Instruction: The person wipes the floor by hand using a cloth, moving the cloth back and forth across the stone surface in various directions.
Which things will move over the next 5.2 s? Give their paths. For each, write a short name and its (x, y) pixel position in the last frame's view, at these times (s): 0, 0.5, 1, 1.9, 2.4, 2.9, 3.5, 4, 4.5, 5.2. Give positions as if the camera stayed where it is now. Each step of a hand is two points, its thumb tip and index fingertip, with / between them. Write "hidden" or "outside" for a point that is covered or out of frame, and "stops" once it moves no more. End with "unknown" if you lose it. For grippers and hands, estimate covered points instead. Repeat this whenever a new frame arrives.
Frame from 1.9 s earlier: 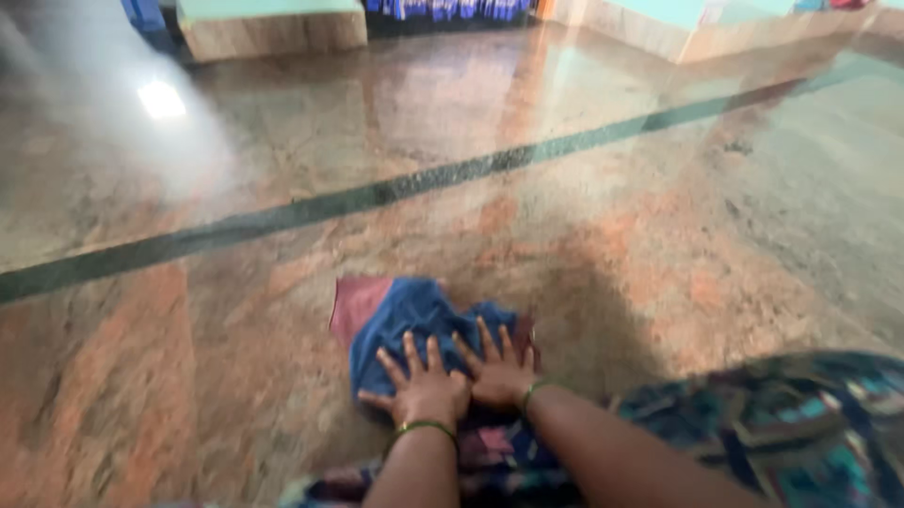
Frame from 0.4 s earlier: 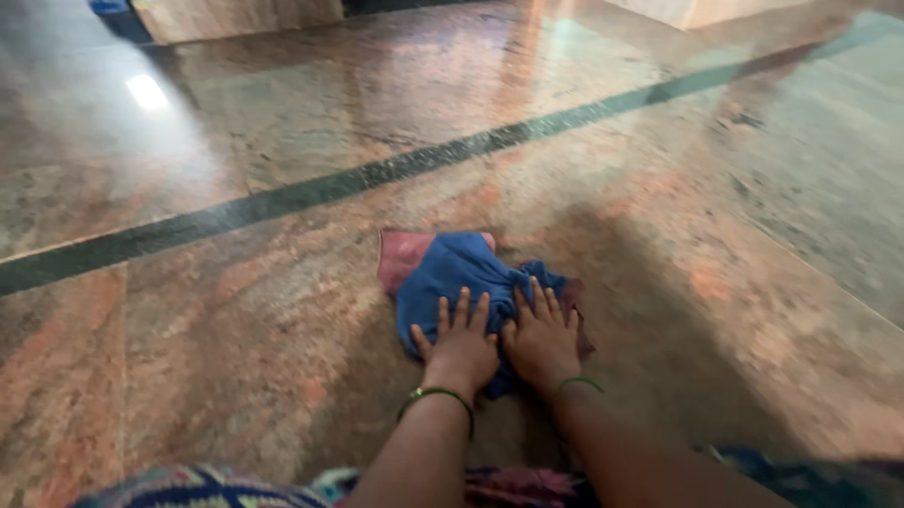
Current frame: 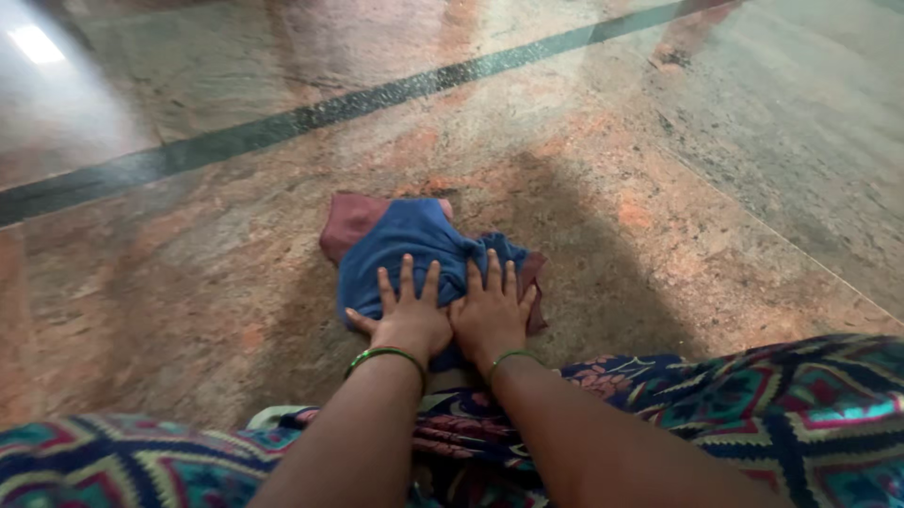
blue and pink cloth: (429, 268) (436, 197) (426, 159) (430, 209) (429, 213) (436, 169) (451, 130) (532, 125) (555, 170) (501, 266)
left hand: (456, 302)/(434, 263) (448, 213)/(426, 188) (435, 174)/(418, 152) (452, 240)/(430, 206) (462, 254)/(434, 211) (485, 200)/(456, 168) (468, 153)/(437, 125) (548, 155)/(529, 119) (571, 201)/(559, 167) (512, 313)/(502, 271)
right hand: (459, 298)/(474, 257) (452, 215)/(457, 180) (444, 172)/(444, 146) (464, 238)/(463, 201) (464, 248)/(462, 206) (460, 198)/(455, 166) (476, 144)/(466, 116) (569, 148)/(558, 117) (584, 201)/(586, 168) (504, 321)/(525, 262)

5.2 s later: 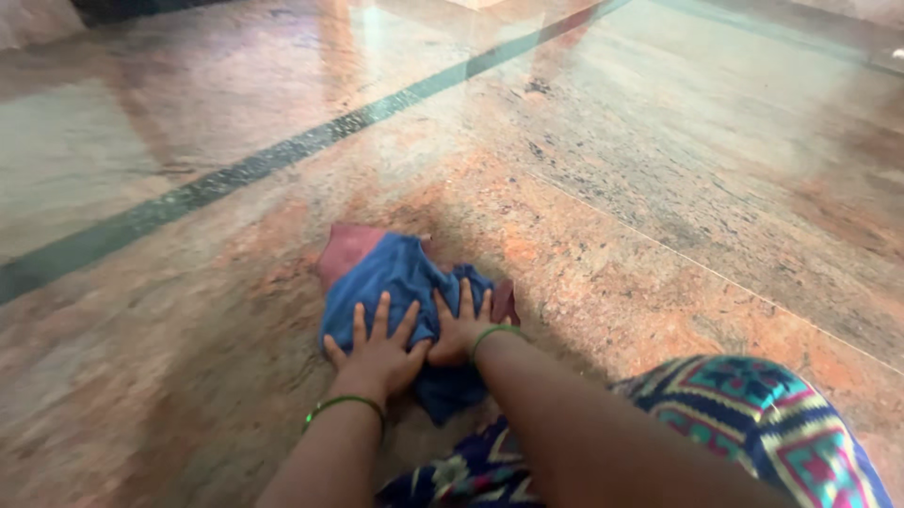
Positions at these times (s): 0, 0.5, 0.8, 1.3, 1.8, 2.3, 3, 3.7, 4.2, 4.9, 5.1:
blue and pink cloth: (412, 299) (387, 332) (388, 323) (376, 244) (364, 181) (349, 185) (330, 307) (327, 326) (305, 238) (287, 175) (291, 201)
left hand: (429, 343)/(414, 304) (378, 363)/(366, 350) (376, 331)/(350, 300) (373, 244)/(345, 223) (357, 175)/(342, 160) (345, 189)/(331, 171) (332, 331)/(309, 302) (327, 337)/(304, 310) (306, 239)/(287, 220) (285, 177)/(268, 162) (291, 206)/(274, 192)
right hand: (423, 353)/(436, 290) (417, 389)/(409, 334) (391, 351)/(395, 310) (377, 262)/(376, 229) (365, 192)/(366, 164) (359, 199)/(356, 175) (348, 338)/(341, 298) (345, 343)/(337, 302) (323, 247)/(317, 218) (303, 187)/(299, 167) (309, 215)/(306, 190)

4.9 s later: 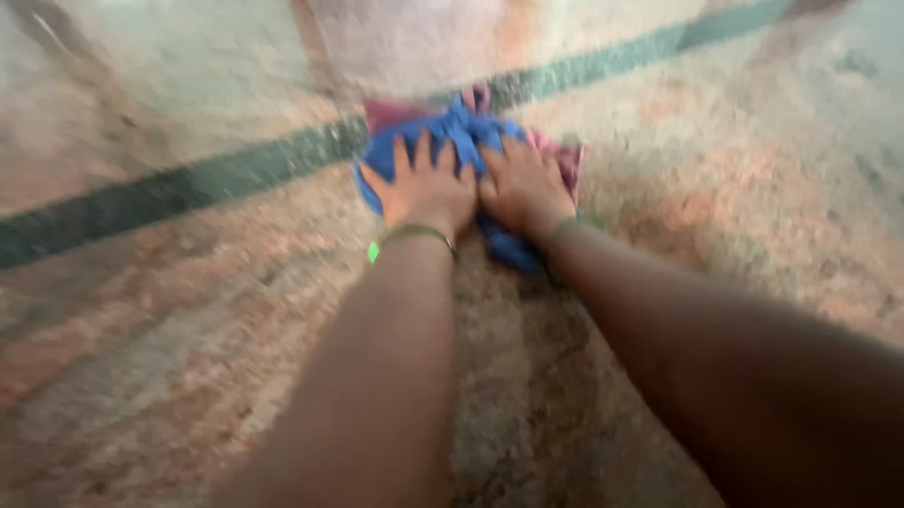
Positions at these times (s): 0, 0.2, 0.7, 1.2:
blue and pink cloth: (468, 158) (466, 198) (429, 366) (391, 455)
left hand: (469, 166)/(447, 135) (469, 212)/(447, 181) (436, 414)/(400, 350) outside/(359, 430)
right hand: (483, 180)/(482, 147) (483, 223)/(484, 183) (450, 409)/(450, 340) outside/(408, 412)

